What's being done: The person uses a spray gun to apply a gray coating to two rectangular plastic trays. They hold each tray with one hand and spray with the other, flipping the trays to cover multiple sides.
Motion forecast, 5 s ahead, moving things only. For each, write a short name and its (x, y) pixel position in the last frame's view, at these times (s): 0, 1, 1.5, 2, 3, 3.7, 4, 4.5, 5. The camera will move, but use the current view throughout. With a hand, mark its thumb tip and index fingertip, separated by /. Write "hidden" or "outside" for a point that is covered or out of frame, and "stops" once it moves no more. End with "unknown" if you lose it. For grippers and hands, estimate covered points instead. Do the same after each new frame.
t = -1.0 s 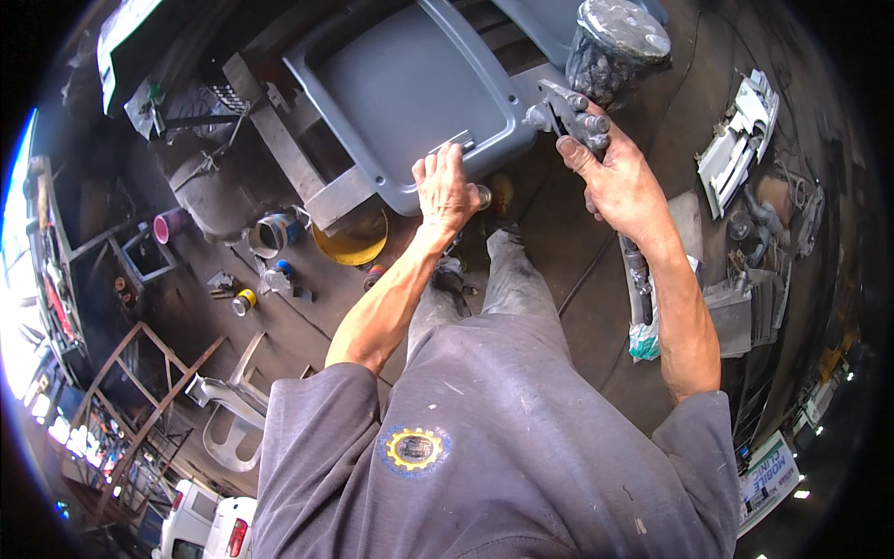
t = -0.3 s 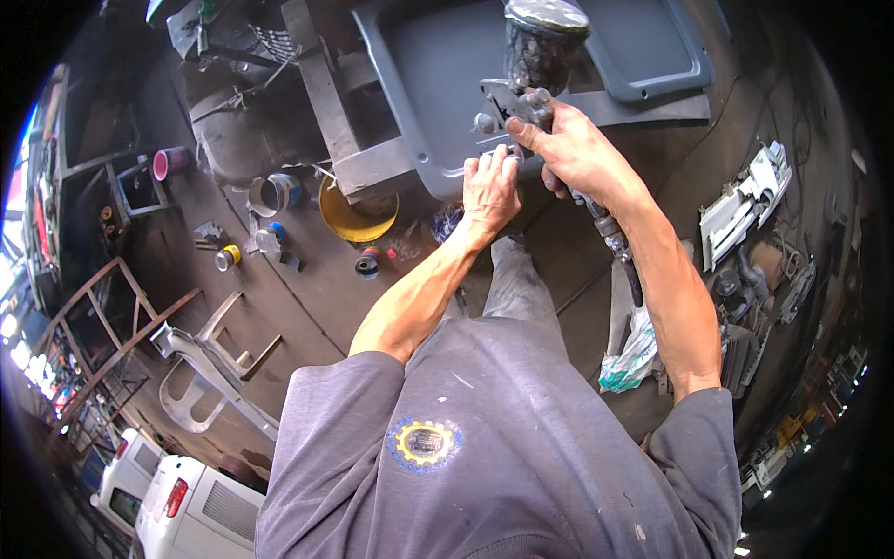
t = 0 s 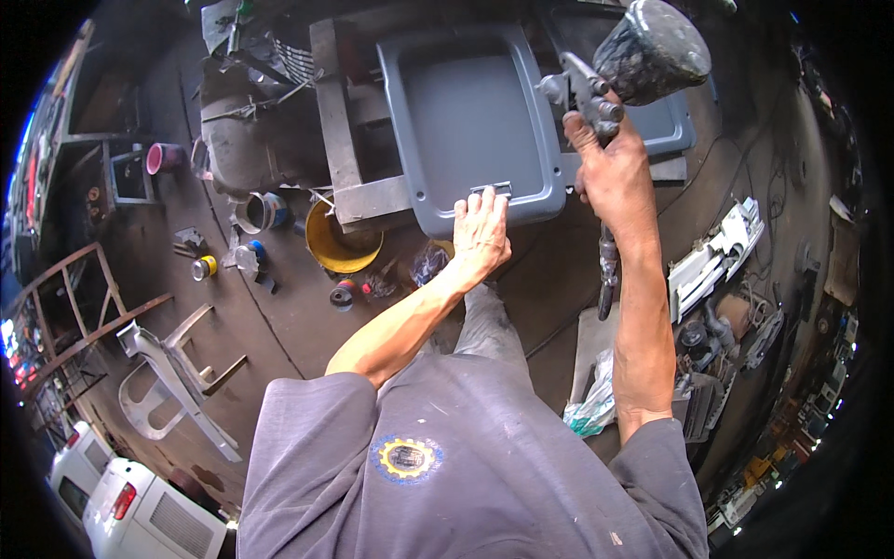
paint spray gun with cup: (603, 87) (555, 102) (622, 185) (585, 230) (616, 338) (709, 265) (740, 234) (618, 245) (554, 108)
left hand: (497, 234)/(500, 201) (397, 340)/(403, 349) (384, 339)/(394, 347) (378, 344)/(386, 352) (394, 328)/(382, 309) (378, 304)/(377, 297) (389, 362)/(385, 362) (548, 283)/(538, 274) (428, 357)/(423, 353)
right hand: (564, 116)/(582, 87) (511, 145)/(547, 97) (565, 216)/(606, 170) (532, 267)/(580, 211) (569, 354)/(613, 327) (682, 276)/(707, 257) (719, 240)/(739, 229) (632, 285)/(629, 255) (573, 150)/(554, 121)

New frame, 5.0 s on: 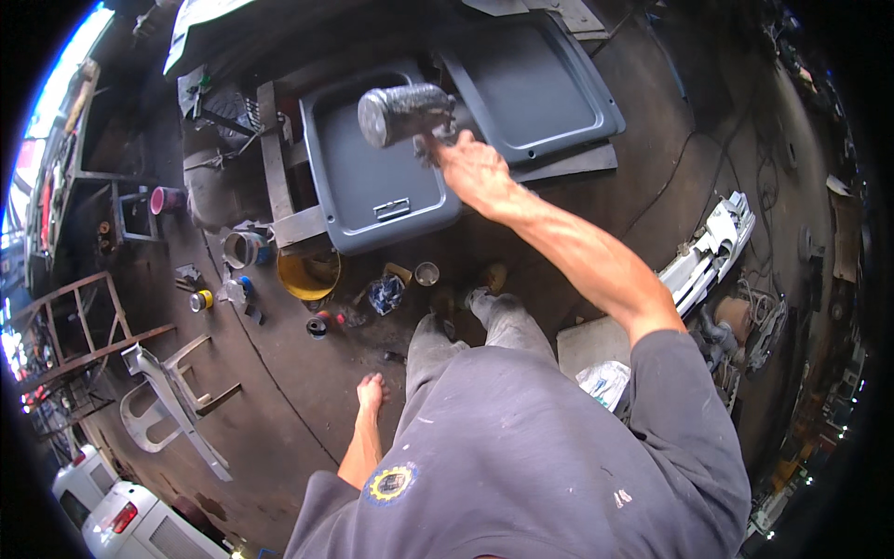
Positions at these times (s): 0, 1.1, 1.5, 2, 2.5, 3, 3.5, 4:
paint spray gun with cup: (422, 123) (574, 72) (596, 2) (650, 72) (648, 69) (612, 82) (647, 114) (668, 127)
left hand: (380, 375)/(379, 372) (410, 307)/(405, 308) (452, 302)/(445, 302) (488, 189)/(469, 186) (436, 138)/(457, 153) (450, 144)/(447, 157) (470, 273)/(457, 274) (450, 289)/(441, 291)
right hand: (446, 155)/(427, 134) (570, 110)/(563, 76) (587, 23)/(590, 2) (644, 91)/(642, 72) (632, 85)/(644, 63) (599, 107)/(603, 76) (629, 136)/(641, 111) (649, 150)/(664, 122)

